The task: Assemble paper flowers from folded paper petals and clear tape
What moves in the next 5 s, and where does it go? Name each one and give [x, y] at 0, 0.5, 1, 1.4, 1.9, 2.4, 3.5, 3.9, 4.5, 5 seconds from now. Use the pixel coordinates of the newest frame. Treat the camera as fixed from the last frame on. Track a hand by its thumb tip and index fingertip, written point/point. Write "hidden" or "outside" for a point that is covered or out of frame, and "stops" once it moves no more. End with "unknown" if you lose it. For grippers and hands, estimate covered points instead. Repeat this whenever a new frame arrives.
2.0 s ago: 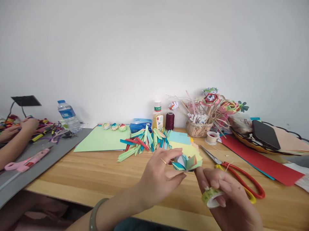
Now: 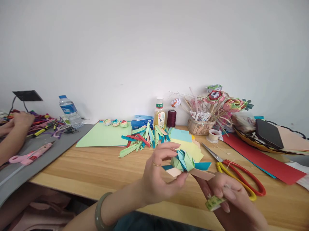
blue and green folded paper flower: [183, 163] [177, 164] [184, 171] [190, 183] [197, 182] [190, 186] [181, 180] [183, 180] [182, 181] [181, 179]
small clear tape roll with yellow-green core: [215, 203] [237, 196] [213, 229] [210, 210] [220, 212] [216, 215] [223, 208] [226, 208] [218, 187] [216, 185]
left hand: [185, 173]/[181, 155] [181, 173]/[185, 149] [189, 192]/[198, 187] [192, 193]/[182, 169] [201, 215]/[167, 147] [198, 205]/[194, 176] [184, 188]/[190, 178] [184, 184]/[191, 177] [184, 186]/[192, 179] [182, 183]/[190, 178]
right hand: [223, 187]/[216, 199] [243, 187]/[243, 200] [189, 216]/[180, 229] [208, 189]/[206, 202] [227, 194]/[220, 202] [218, 192]/[216, 205] [196, 189]/[206, 199] [198, 189]/[211, 198] [196, 185]/[206, 199] [198, 183]/[207, 196]

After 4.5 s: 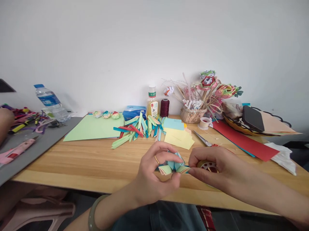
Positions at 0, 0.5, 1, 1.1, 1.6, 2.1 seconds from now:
blue and green folded paper flower: [174, 166] [172, 164] [170, 162] [170, 162] [169, 158] [166, 161]
small clear tape roll with yellow-green core: [208, 168] [205, 167] [201, 164] [200, 163] [198, 161] [189, 181]
left hand: [176, 170]/[183, 163] [174, 168]/[181, 162] [172, 167]/[177, 161] [173, 165]/[176, 159] [172, 163]/[172, 156] [171, 165]/[170, 158]
right hand: [187, 168]/[196, 180] [189, 166]/[197, 177] [185, 161]/[195, 169] [184, 161]/[195, 169] [182, 157]/[189, 158] [179, 164]/[180, 172]

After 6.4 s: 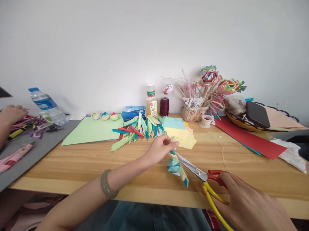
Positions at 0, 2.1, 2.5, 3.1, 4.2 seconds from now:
blue and green folded paper flower: [176, 166] [183, 176] [181, 173] [181, 165] [175, 181]
small clear tape roll with yellow-green core: [173, 141] [190, 150] [190, 148] hidden hidden
scissors with red and yellow handles: [208, 180] hidden hidden [214, 177] [219, 149]
left hand: [179, 142]/[169, 146] [190, 168]/[185, 144] [184, 161]/[181, 155] [185, 154]/[183, 151] [188, 169]/[184, 155]

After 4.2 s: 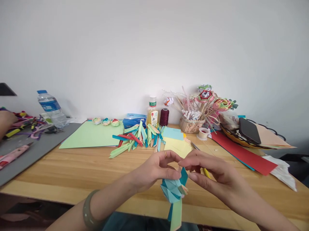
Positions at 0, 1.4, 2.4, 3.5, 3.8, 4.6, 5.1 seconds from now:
blue and green folded paper flower: [174, 190] [181, 191] [195, 205] [183, 190] [184, 193] [180, 183] [177, 184]
left hand: [186, 178]/[183, 165] [180, 174]/[183, 177] [177, 181]/[182, 192] [180, 178]/[176, 171] [176, 179]/[180, 182] [174, 174]/[176, 178] [174, 177]/[177, 183]
right hand: [187, 173]/[179, 171] [185, 174]/[182, 164] [186, 183]/[182, 171] [180, 170]/[184, 175] [180, 174]/[181, 177] [193, 187]/[185, 191] [188, 183]/[180, 190]

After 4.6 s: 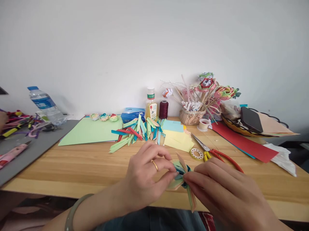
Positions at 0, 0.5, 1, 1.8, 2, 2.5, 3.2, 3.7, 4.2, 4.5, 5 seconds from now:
blue and green folded paper flower: [180, 175] [178, 176] [174, 181] [168, 166] [162, 152] [162, 142] [167, 139] [165, 146] stops
left hand: [174, 166]/[176, 171] [174, 169]/[177, 175] [174, 171]/[181, 165] [169, 155]/[164, 155] [161, 145]/[159, 146] [163, 137]/[160, 139] [164, 136]/[166, 138] [164, 145]/[163, 142] [162, 140]/[163, 142] [163, 146]/[162, 144] [162, 143]/[161, 142]
right hand: [194, 179]/[186, 182] [189, 175]/[181, 181] [182, 176]/[184, 185] [173, 151]/[174, 162] [166, 142]/[165, 149] [168, 142]/[161, 143] [170, 139]/[168, 140] [167, 145]/[167, 144] [167, 148]/[167, 145] [167, 147]/[167, 145] [163, 141]/[163, 144]

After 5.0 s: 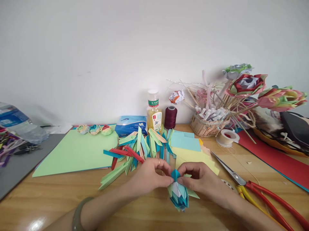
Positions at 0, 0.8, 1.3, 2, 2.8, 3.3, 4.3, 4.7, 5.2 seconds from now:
blue and green folded paper flower: [179, 192] [177, 192] [175, 191] [171, 188] [176, 175] [174, 164] [173, 166] [171, 164] [171, 174]
left hand: [174, 181]/[172, 178] [175, 181]/[173, 177] [174, 179]/[171, 175] [166, 174]/[167, 176] [171, 169]/[171, 169] [168, 170]/[171, 177] [166, 164]/[164, 168] [163, 155]/[159, 157] [171, 157]/[164, 157]
right hand: [175, 179]/[176, 182] [175, 180]/[179, 178] [174, 178]/[178, 178] [173, 174]/[175, 178] [185, 171]/[180, 171] [178, 166]/[180, 176] [179, 163]/[182, 174] [187, 156]/[189, 166] [183, 163]/[177, 162]

